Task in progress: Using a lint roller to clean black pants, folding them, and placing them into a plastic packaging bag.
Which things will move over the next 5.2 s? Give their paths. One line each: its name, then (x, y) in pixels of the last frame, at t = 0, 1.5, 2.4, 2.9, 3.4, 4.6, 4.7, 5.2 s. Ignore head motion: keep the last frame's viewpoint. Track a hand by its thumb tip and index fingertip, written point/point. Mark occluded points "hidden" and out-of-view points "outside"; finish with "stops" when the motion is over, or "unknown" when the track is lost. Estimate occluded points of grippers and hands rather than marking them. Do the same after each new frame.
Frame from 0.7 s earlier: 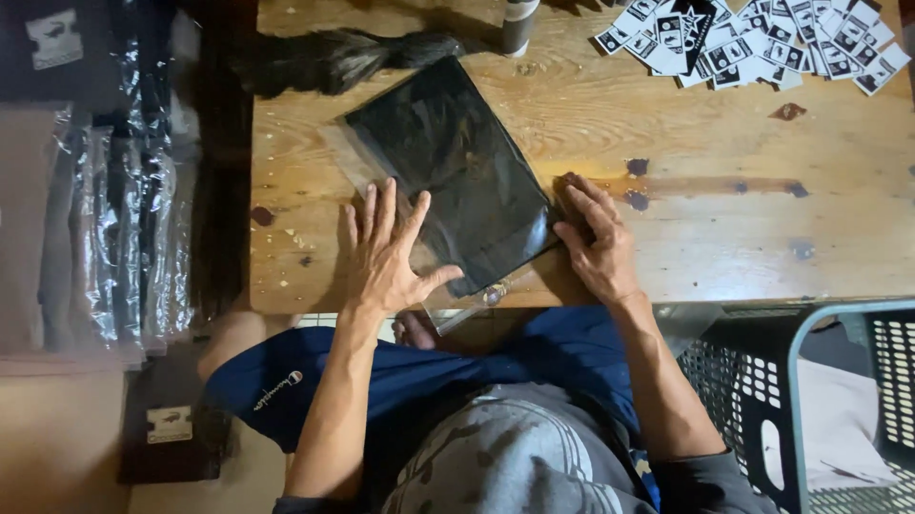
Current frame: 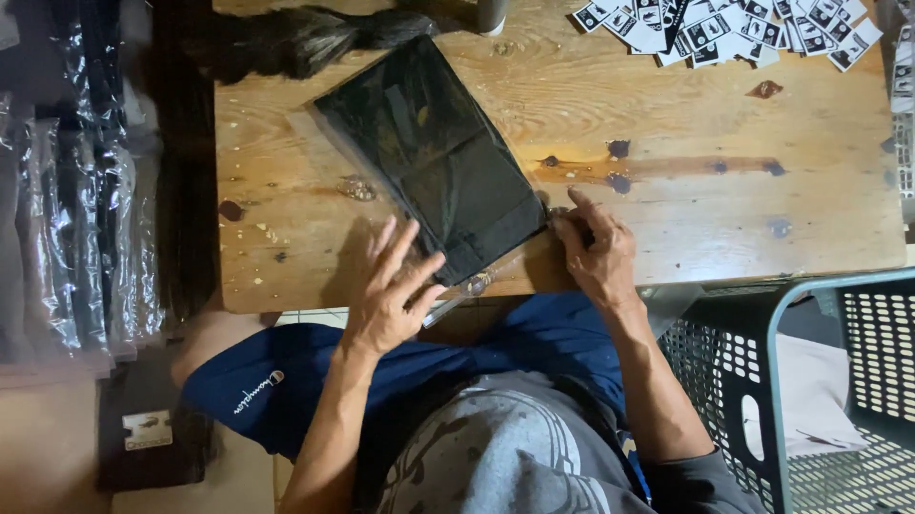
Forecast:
folded black pants in a clear plastic bag: (429, 160) (430, 164) (426, 169) (421, 171) (439, 186) (366, 262) (330, 244) (343, 241)
left hand: (446, 286)/(446, 257) (433, 284)/(431, 299) (440, 292)/(419, 309) (383, 234)/(340, 220) (395, 274)/(367, 250) (322, 347)/(315, 359) (294, 343)/(283, 377) (271, 347)/(255, 338)
right hand: (555, 220)/(566, 190) (544, 217)/(550, 217) (481, 195)/(489, 146) (478, 200)/(487, 149) (491, 220)/(498, 172) (426, 173)/(447, 163) (416, 158)/(409, 121) (457, 148)/(454, 126)

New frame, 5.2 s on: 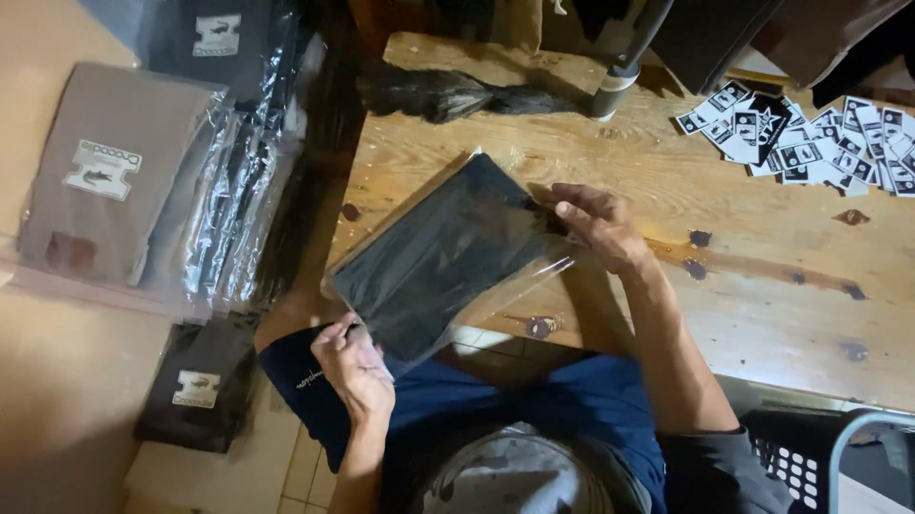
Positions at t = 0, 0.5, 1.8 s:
folded black pants in a clear plastic bag: (440, 257) (428, 280) (523, 249)
left hand: (353, 333)/(341, 322) (387, 316)/(380, 324) (512, 350)/(500, 314)
right hand: (559, 203)/(557, 185) (515, 245)/(529, 211) (556, 266)/(561, 224)

